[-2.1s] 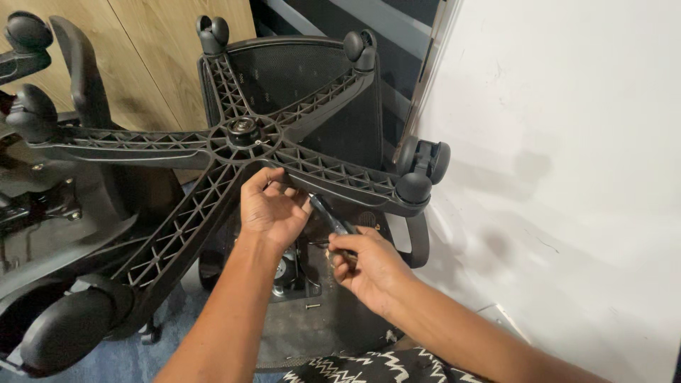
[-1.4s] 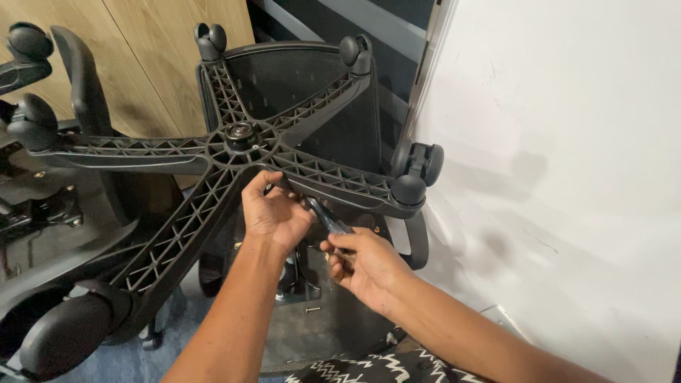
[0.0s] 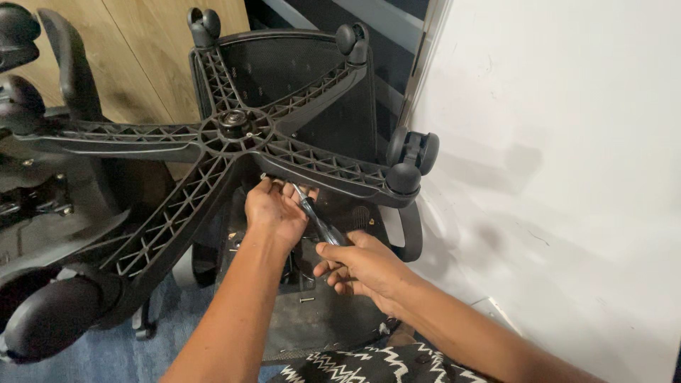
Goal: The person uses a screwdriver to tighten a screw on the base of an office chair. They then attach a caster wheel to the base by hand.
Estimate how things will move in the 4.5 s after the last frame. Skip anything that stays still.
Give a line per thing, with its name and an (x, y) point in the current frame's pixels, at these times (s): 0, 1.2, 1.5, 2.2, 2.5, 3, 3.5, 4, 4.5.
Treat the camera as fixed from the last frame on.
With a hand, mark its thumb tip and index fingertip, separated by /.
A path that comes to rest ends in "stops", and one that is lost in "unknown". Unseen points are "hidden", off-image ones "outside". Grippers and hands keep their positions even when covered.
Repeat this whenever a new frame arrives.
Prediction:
black-handled screwdriver: (319, 223) (311, 214) (306, 217) (307, 224) (307, 225) (310, 215) (305, 218) (309, 225) (311, 217)
right hand: (318, 244)/(329, 252) (316, 235)/(318, 242) (319, 240)/(320, 245) (328, 241)/(324, 253) (320, 246)/(325, 249) (326, 235)/(336, 235) (315, 234)/(321, 250) (327, 224)/(316, 244) (338, 221)/(320, 243)

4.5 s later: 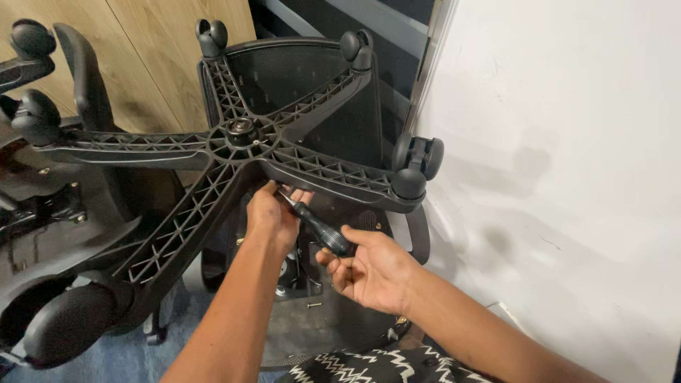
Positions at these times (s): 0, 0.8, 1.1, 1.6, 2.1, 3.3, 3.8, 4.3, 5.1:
right hand: (344, 228)/(327, 250) (324, 230)/(320, 259) (321, 245)/(334, 239) (322, 261)/(338, 237) (320, 239)/(328, 252) (313, 265)/(337, 251) (315, 258)/(325, 253) (314, 253)/(327, 248) (344, 213)/(322, 236)

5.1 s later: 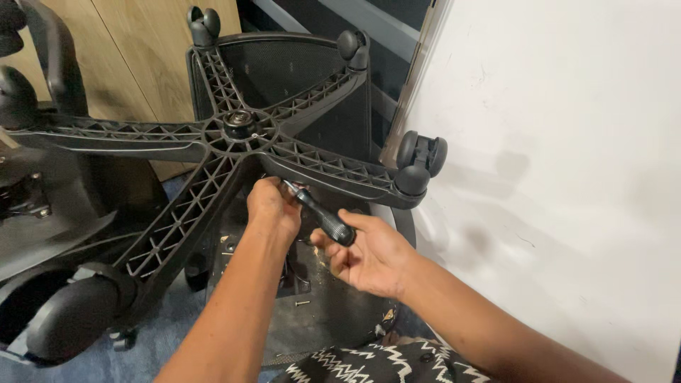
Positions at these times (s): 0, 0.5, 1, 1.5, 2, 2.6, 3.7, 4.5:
left hand: (276, 178)/(284, 175) (272, 180)/(283, 177) (274, 179)/(283, 171) (260, 183)/(270, 176) (259, 181)/(272, 175) (257, 185)/(266, 181) (262, 183)/(267, 183) (256, 188)/(269, 179)
right hand: (341, 208)/(319, 231) (329, 220)/(324, 229) (340, 229)/(338, 234) (344, 230)/(338, 231) (345, 227)/(346, 228) (348, 219)/(344, 222) (347, 208)/(334, 229) (342, 220)/(335, 245)

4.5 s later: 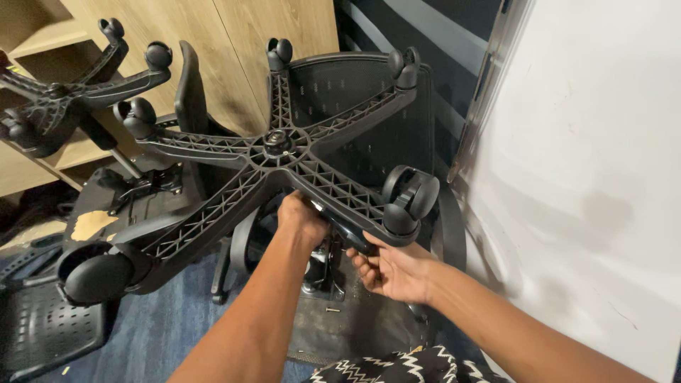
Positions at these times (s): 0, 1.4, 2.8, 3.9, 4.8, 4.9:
right hand: (363, 234)/(351, 258) (354, 249)/(355, 258) (365, 231)/(354, 249) (356, 222)/(338, 245) (359, 230)/(358, 239) (355, 223)/(351, 245)

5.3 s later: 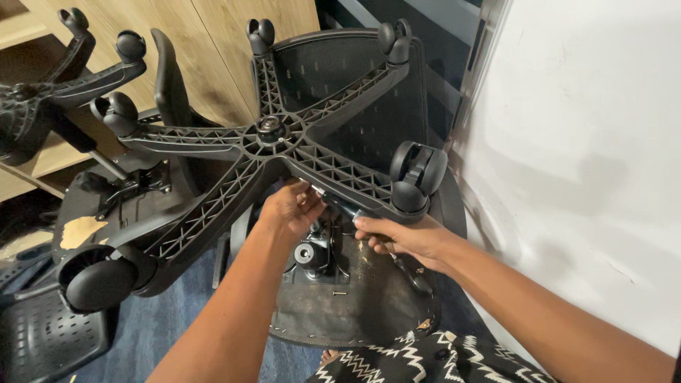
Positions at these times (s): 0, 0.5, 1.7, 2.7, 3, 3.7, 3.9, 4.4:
right hand: (362, 222)/(362, 234) (363, 220)/(364, 222) (364, 227)/(367, 230) (360, 225)/(363, 234) (366, 210)/(350, 231) (355, 219)/(359, 219) (358, 209)/(349, 227) (353, 222)/(354, 236)

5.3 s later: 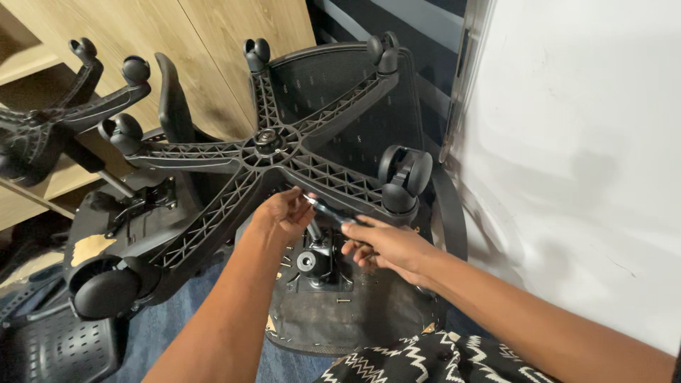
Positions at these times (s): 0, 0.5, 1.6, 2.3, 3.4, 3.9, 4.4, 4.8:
black-handled screwdriver: (332, 214) (337, 214) (336, 215) (336, 214) (333, 215) (334, 216) (339, 221) (352, 222)
left hand: (297, 189)/(299, 192) (299, 187)/(303, 190) (301, 188)/(304, 190) (298, 191)/(301, 191) (296, 190)/(300, 190) (297, 194)/(301, 195) (305, 190)/(306, 191) (311, 196)/(313, 194)
right hand: (347, 227)/(345, 231) (355, 213)/(334, 236) (354, 217)/(342, 243) (347, 228)/(349, 233) (341, 235)/(342, 225) (341, 233)/(345, 226) (351, 215)/(344, 231) (359, 234)/(360, 236)

